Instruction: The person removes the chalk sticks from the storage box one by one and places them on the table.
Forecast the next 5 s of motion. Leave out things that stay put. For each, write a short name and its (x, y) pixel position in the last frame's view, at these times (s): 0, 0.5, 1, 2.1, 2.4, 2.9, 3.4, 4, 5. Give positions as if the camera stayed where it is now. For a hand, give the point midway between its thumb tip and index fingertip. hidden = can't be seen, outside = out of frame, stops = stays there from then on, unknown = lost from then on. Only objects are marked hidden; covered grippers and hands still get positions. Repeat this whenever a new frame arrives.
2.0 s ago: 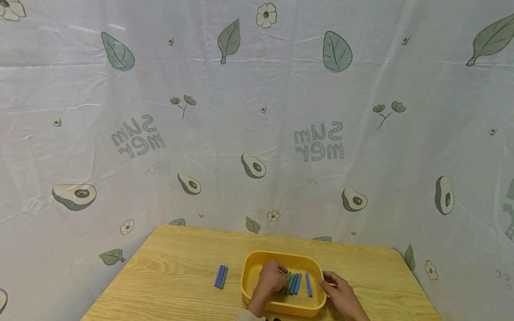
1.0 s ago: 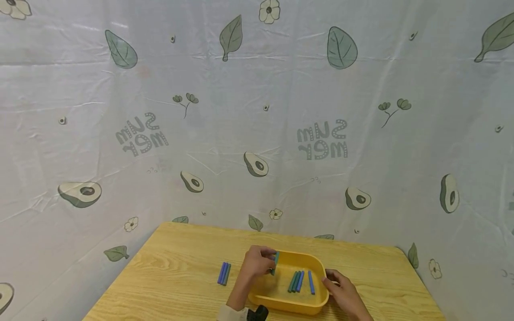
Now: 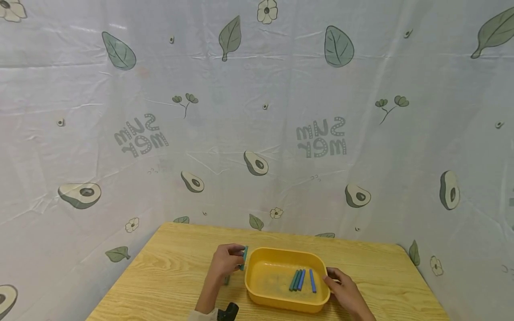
green chalk stick: (244, 259) (229, 262) (221, 265) (221, 270) stops
left hand: (250, 254) (233, 258) (225, 261) (225, 266) (225, 267) (226, 262) (244, 253) (263, 250) (285, 258)

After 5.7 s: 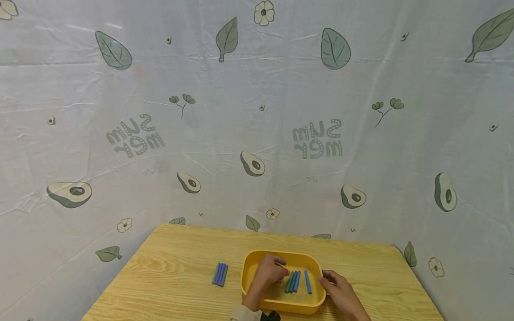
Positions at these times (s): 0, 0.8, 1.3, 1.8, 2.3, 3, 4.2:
green chalk stick: (289, 282) (289, 282) (288, 281) (288, 281) (287, 276) (273, 268) (242, 259)
left hand: (293, 269) (297, 276) (296, 277) (295, 276) (293, 273) (280, 262) (247, 254)

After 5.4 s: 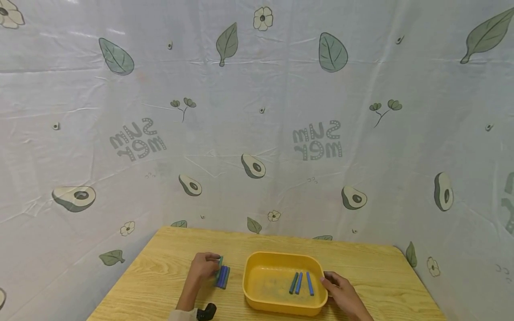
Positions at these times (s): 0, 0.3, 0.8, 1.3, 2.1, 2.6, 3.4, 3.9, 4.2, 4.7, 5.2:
left hand: (224, 262) (223, 266) (220, 267) (220, 268) (224, 261) (237, 254) (263, 252) (279, 258) (284, 261) (291, 266) (297, 269)

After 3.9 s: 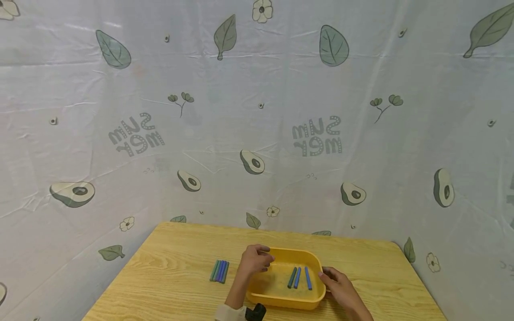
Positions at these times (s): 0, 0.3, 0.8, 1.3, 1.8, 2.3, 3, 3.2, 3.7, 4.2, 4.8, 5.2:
green chalk stick: (292, 277) (292, 277) (292, 277) (292, 277) (292, 278) (292, 278) (290, 274) (287, 272) (276, 267) (265, 261) (241, 254) (224, 255)
left hand: (277, 254) (283, 257) (289, 262) (296, 265) (299, 270) (299, 273) (297, 272) (295, 269) (283, 263) (273, 256) (247, 250) (229, 251)

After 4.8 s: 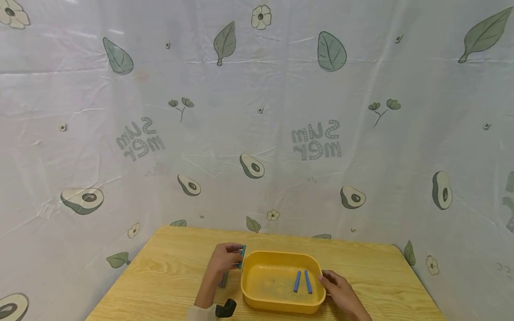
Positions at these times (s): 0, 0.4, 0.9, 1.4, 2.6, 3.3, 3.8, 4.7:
green chalk stick: (242, 257) (224, 257) (214, 265) (212, 269) stops
left hand: (248, 252) (230, 254) (219, 261) (217, 265) (227, 254) (252, 247) (269, 248) (295, 260)

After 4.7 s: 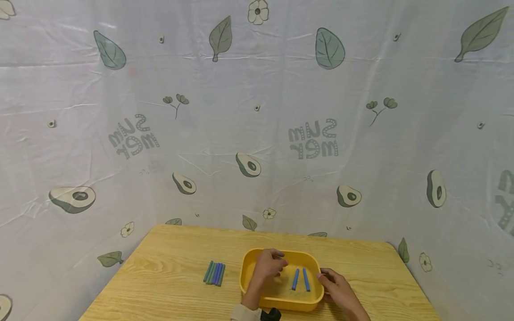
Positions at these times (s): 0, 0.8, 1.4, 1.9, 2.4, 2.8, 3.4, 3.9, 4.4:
blue chalk stick: (296, 279) (296, 279) (296, 278) (295, 276) (287, 270) (275, 264) (249, 255) (233, 260) (215, 262)
left hand: (291, 259) (304, 270) (301, 273) (302, 272) (293, 266) (282, 259) (256, 252) (239, 255) (220, 259)

